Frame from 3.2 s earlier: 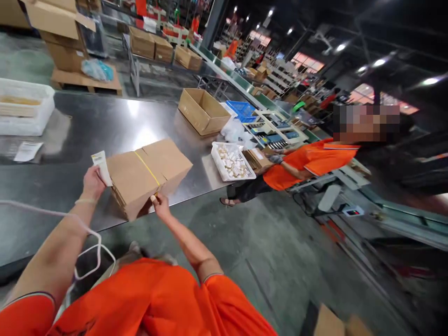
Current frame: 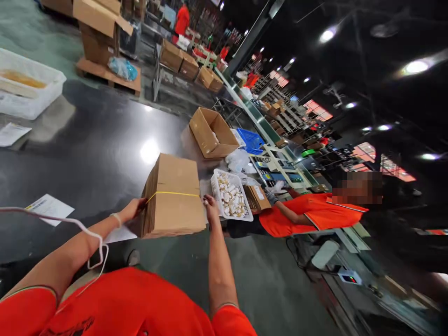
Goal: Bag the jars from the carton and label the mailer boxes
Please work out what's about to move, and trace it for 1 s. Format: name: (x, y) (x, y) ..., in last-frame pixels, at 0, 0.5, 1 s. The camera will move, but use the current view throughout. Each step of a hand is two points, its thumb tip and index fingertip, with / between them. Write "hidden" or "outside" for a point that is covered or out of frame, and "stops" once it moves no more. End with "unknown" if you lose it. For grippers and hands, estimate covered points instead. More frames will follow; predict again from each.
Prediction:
stack of flat cardboard mailer boxes: (174, 196) (161, 195) (149, 193)
yellow plastic strap: (174, 193) (161, 194) (165, 194)
left hand: (149, 206)/(143, 206) (140, 166)/(132, 164) unknown

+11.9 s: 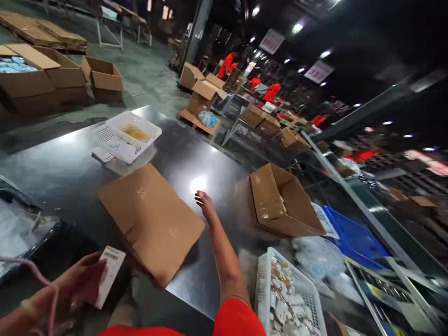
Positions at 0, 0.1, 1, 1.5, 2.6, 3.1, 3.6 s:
white shipping label: (110, 273) (97, 268) hidden hidden (96, 148) (115, 138) (64, 131)
pinkish printed shipping label: (90, 283) (77, 278) (111, 226) (94, 222) (70, 181) (73, 176) (64, 180)
left hand: (112, 258)/(116, 254) (100, 253)/(102, 250) unknown
right hand: (197, 190)/(197, 195) (209, 192)/(208, 196) (127, 218)/(127, 227) (119, 186)/(126, 199) (98, 151)/(110, 153) (120, 145)/(126, 143) (49, 179)/(69, 176)

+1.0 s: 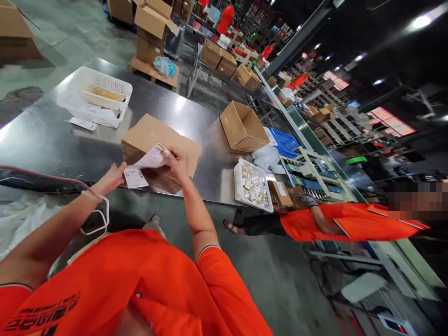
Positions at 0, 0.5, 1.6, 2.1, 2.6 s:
white shipping label: hidden hidden (93, 112) (97, 103) (81, 89)
pinkish printed shipping label: (151, 158) (140, 158) (92, 145) (92, 140) (102, 134)
right hand: (160, 149)/(162, 156) (146, 128)/(154, 138) (96, 115)/(106, 116) (106, 108)/(111, 105) (97, 132)/(104, 131)

